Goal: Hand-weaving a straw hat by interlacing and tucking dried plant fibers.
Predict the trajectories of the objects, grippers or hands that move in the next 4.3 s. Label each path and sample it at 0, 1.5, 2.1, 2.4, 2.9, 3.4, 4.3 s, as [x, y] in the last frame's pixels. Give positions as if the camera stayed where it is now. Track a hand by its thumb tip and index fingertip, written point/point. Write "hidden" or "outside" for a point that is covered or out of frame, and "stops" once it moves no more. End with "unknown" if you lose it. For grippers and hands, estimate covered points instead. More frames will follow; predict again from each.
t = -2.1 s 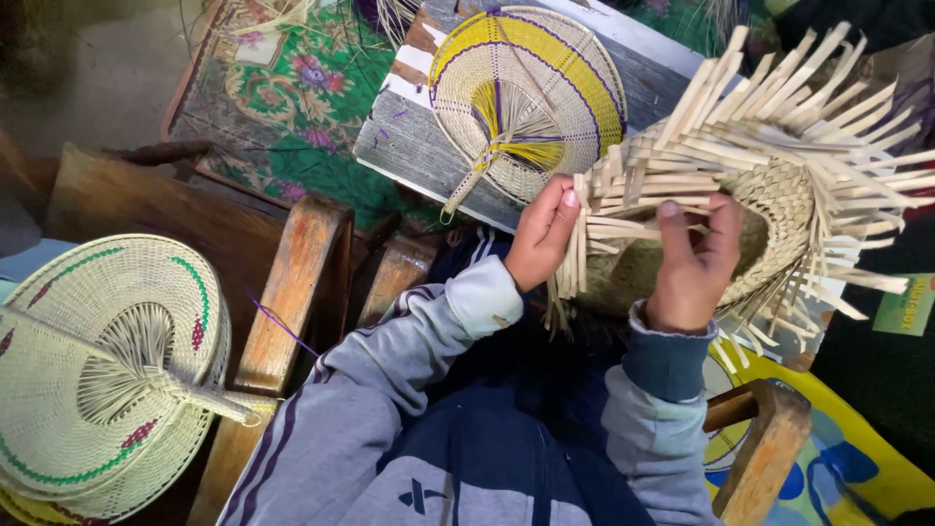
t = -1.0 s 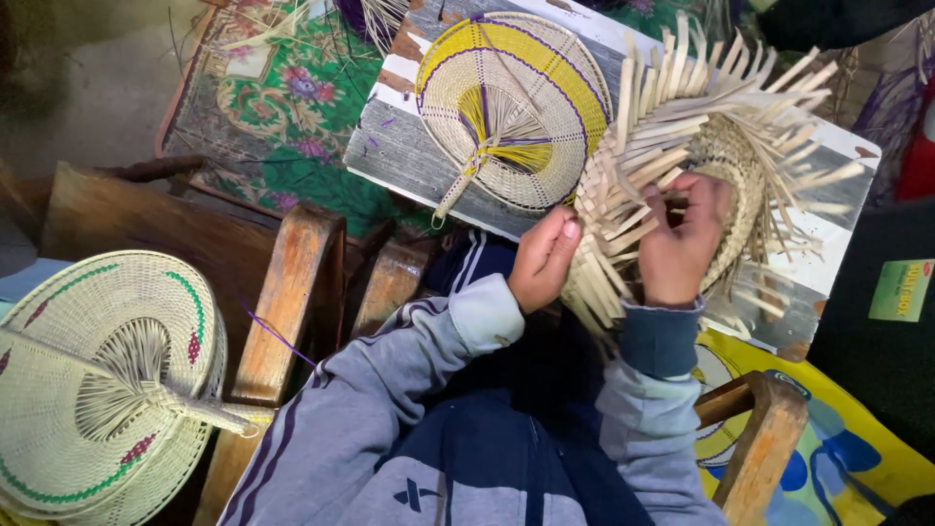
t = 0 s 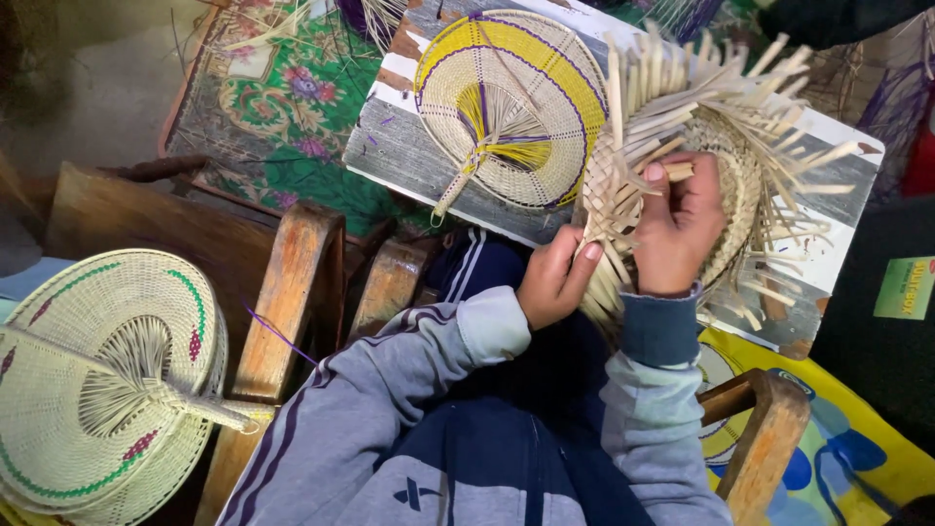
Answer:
partly woven straw hat: [698, 190] [698, 208] [699, 218] [694, 224] [683, 222] [681, 213] [669, 230]
left hand: [592, 247]/[593, 247] [574, 233]/[572, 248] [562, 212]/[568, 230] [556, 197]/[563, 216] [532, 192]/[564, 197] [550, 173]/[567, 165] [542, 162]/[552, 180]
right hand: [657, 159]/[659, 167] [644, 192]/[651, 188] [620, 167]/[626, 183] [611, 155]/[628, 167] [619, 201]/[570, 237] [628, 211]/[621, 202] [556, 211]/[547, 209]

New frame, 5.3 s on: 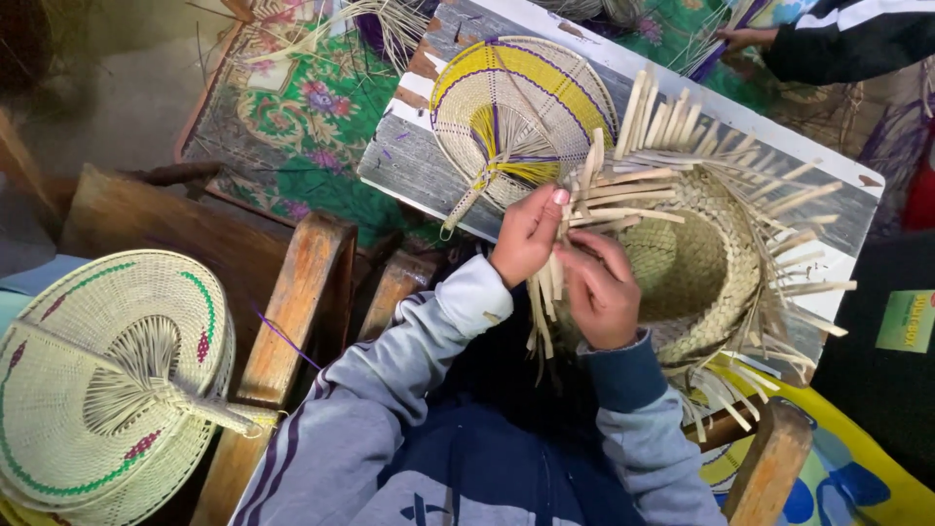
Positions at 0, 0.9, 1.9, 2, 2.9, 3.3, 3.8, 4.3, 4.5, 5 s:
partly woven straw hat: [679, 260] [686, 261] [686, 271] [688, 272] [697, 275] [692, 286] [686, 285] [689, 290] [697, 286] [697, 284]
left hand: [557, 197]/[560, 216] [587, 205]/[586, 212] [562, 191]/[565, 205] [561, 192]/[564, 209] [572, 181]/[574, 205] [573, 181]/[575, 206] [565, 182]/[567, 208] [559, 180]/[571, 202] [565, 196]/[577, 215] [570, 206]/[585, 218]
right hand: [576, 257]/[558, 249] [583, 230]/[585, 229] [557, 245]/[558, 247] [562, 243]/[560, 247] [572, 242]/[586, 259] [565, 250]/[577, 284] [561, 260]/[570, 292] [557, 269]/[570, 299] [571, 277]/[589, 302] [597, 234]/[587, 270]

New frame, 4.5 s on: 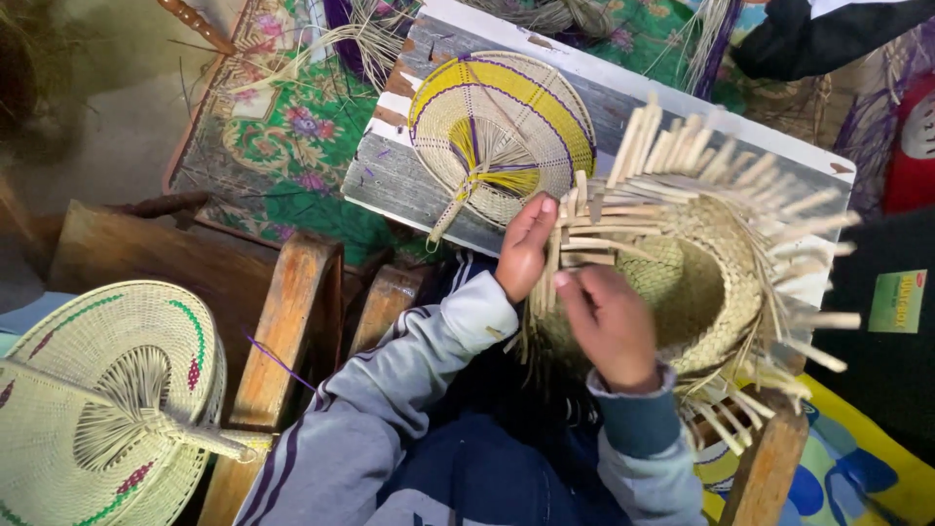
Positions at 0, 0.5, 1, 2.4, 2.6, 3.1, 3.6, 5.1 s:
left hand: [545, 200]/[559, 218] [550, 208]/[566, 220] [551, 209]/[563, 224] [569, 208]/[573, 215] [569, 200]/[571, 211] [572, 188]/[576, 200] [576, 215]/[579, 211] [586, 245]/[586, 232]
right hand: [556, 277]/[576, 301] [577, 233]/[571, 270] [563, 242]/[585, 246] [572, 246]/[570, 270] [567, 245]/[566, 271] [572, 242]/[572, 266] [577, 247]/[574, 273] [653, 216]/[658, 225]

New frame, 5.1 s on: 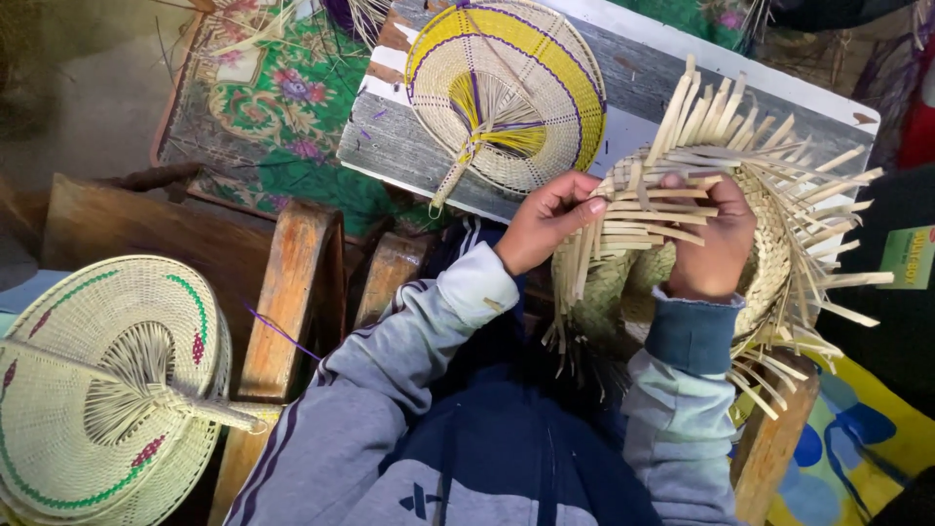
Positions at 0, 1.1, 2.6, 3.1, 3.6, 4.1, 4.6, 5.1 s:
partly woven straw hat: [698, 248] [700, 241] [694, 248] [691, 251] [699, 250] [705, 259] [709, 264] [699, 257]
left hand: [599, 205]/[599, 192] [597, 203]/[599, 181] [602, 206]/[602, 185] [591, 196]/[591, 195] [590, 192]/[602, 185] [594, 212]/[605, 183] [598, 201]/[609, 189] [582, 206]/[582, 209]
right hand: [671, 173]/[676, 181] [687, 169]/[661, 169] [606, 235]/[621, 238] [583, 233]/[591, 256] [605, 235]/[607, 222] [593, 220]/[599, 208] [610, 230]/[613, 233] [585, 228]/[586, 229]

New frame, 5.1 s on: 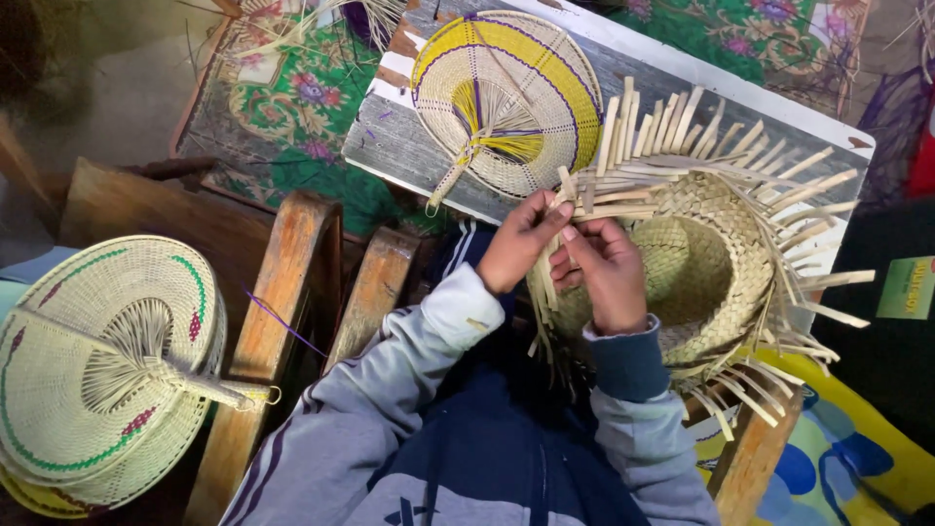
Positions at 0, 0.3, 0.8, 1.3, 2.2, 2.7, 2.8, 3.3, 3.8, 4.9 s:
left hand: [569, 209]/[570, 213] [562, 210]/[567, 213] [576, 206]/[580, 209] [576, 205]/[580, 205] [576, 218]/[578, 216] [579, 223]/[580, 208] [591, 228]/[590, 208] [592, 236]/[589, 218] [576, 240]/[572, 223] [586, 244]/[584, 227]
right hand: [570, 230]/[572, 232] [570, 240]/[563, 250] [583, 247]/[576, 263] [579, 248]/[573, 265] [699, 222]/[693, 209] [635, 238]/[641, 218] [647, 224]/[652, 207] [659, 195]/[663, 217] [628, 217]/[632, 206] [653, 208]/[648, 218]

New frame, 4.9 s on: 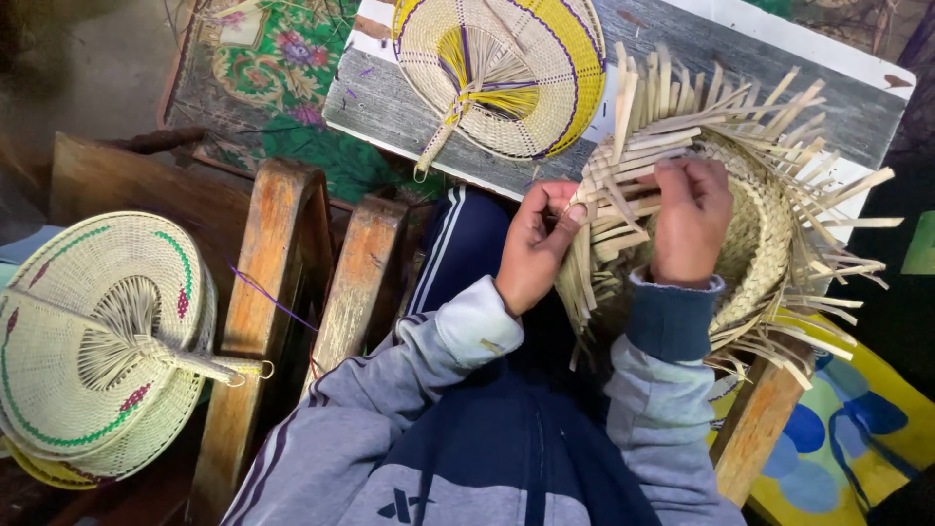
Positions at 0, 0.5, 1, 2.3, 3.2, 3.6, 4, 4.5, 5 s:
partly woven straw hat: [701, 226] [695, 225] [691, 229] [695, 240] [686, 243] [681, 244] [681, 241] [686, 201] [690, 216]
left hand: [580, 208]/[578, 189] [583, 205]/[581, 193] [581, 205]/[579, 192] [564, 188]/[573, 190] [577, 189]/[581, 193] [572, 188]/[576, 195] [565, 188]/[564, 193] [548, 179]/[551, 181] [538, 170]/[545, 174]
right hand: [655, 165]/[649, 177] [660, 142]/[665, 155] [662, 132]/[661, 148] [569, 218]/[592, 182] [577, 222]/[589, 208] [567, 222]/[592, 219] [559, 219]/[583, 229] [552, 196]/[572, 207] [543, 202]/[548, 210]

